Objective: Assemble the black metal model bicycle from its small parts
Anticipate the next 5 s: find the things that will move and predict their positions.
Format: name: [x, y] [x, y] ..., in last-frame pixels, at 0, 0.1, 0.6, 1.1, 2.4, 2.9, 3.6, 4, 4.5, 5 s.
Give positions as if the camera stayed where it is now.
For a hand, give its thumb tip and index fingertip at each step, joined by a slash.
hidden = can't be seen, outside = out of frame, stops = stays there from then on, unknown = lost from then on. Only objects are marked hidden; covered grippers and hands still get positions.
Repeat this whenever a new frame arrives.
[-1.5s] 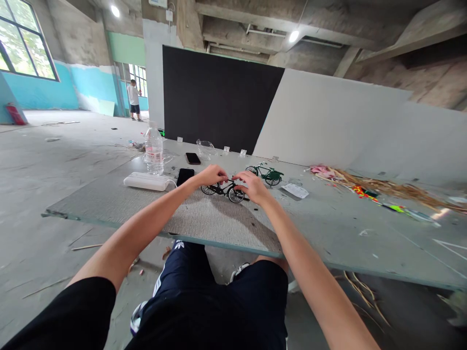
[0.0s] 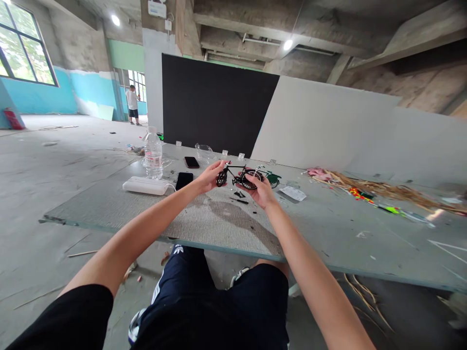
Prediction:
black metal model bicycle: [238, 178] [239, 178] [241, 184] [237, 184] [221, 181] [217, 181] [217, 180] [217, 180] [218, 183] [223, 188]
left hand: [228, 161]/[230, 164] [230, 163]/[229, 167] [234, 168]/[231, 173] [233, 170]/[229, 175] [222, 167]/[218, 170] [221, 167]/[218, 170] [221, 167]/[217, 170] [221, 167]/[217, 170] [224, 170]/[220, 172] [230, 177]/[227, 179]
right hand: [247, 175]/[248, 172] [248, 174]/[251, 173] [249, 173]/[251, 174] [246, 173]/[246, 174] [253, 190]/[253, 190] [243, 187]/[238, 186] [247, 191]/[241, 191] [246, 191]/[241, 191] [245, 186]/[243, 186] [234, 181]/[235, 181]

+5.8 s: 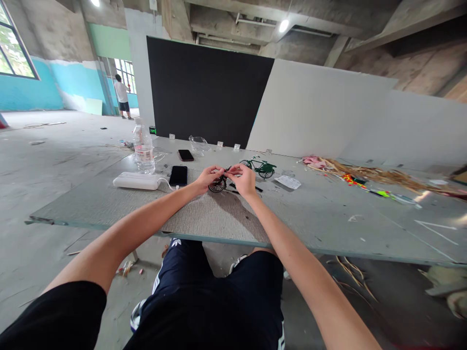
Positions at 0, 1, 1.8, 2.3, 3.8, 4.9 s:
right hand: [224, 170]/[230, 172] [231, 188]/[232, 186] [245, 174]/[241, 178] [231, 180]/[234, 187] [234, 188]/[226, 189] [232, 189]/[225, 191]

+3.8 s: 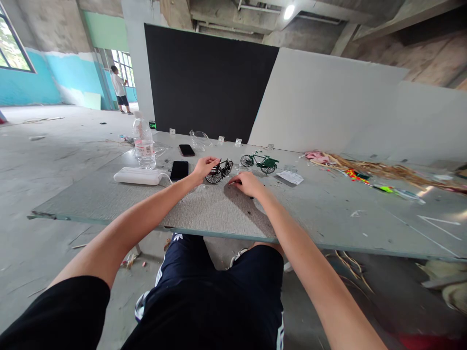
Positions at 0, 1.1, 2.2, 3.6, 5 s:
right hand: [236, 183]/[228, 185] [234, 184]/[227, 186] [233, 181]/[227, 182] [232, 169]/[227, 168] [232, 168]/[227, 168]

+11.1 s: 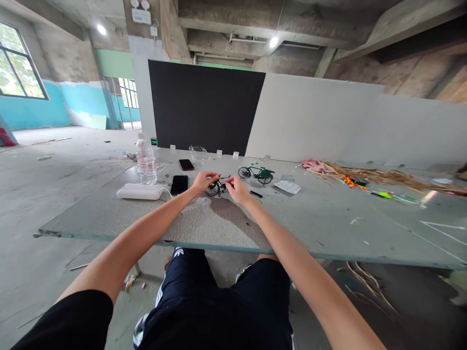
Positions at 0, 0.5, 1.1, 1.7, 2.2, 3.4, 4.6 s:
right hand: [225, 181]/[225, 183] [225, 178]/[225, 184] [228, 181]/[229, 184] [227, 181]/[228, 184] [227, 181]/[229, 185] [225, 181]/[229, 187] [236, 185]/[244, 184]

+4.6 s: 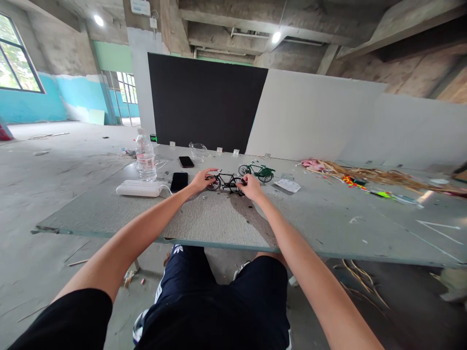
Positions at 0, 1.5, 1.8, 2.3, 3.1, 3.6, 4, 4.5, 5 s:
black metal model bicycle: [226, 182] [227, 185] [226, 185] [227, 185] [228, 182] [223, 172] [220, 169] [220, 172] [210, 163]
left hand: [216, 180]/[219, 171] [223, 183]/[227, 179] [223, 192]/[220, 189] [223, 191]/[219, 190] [227, 186]/[228, 175] [215, 168]/[214, 164] [210, 165]/[209, 161] [212, 167]/[211, 163] [204, 164]/[203, 159]
right hand: [236, 183]/[245, 182] [231, 178]/[236, 182] [233, 179]/[234, 184] [231, 180]/[237, 183] [231, 179]/[238, 180] [250, 183]/[251, 185] [246, 186]/[246, 188] [257, 194]/[254, 191] [226, 188]/[223, 181]

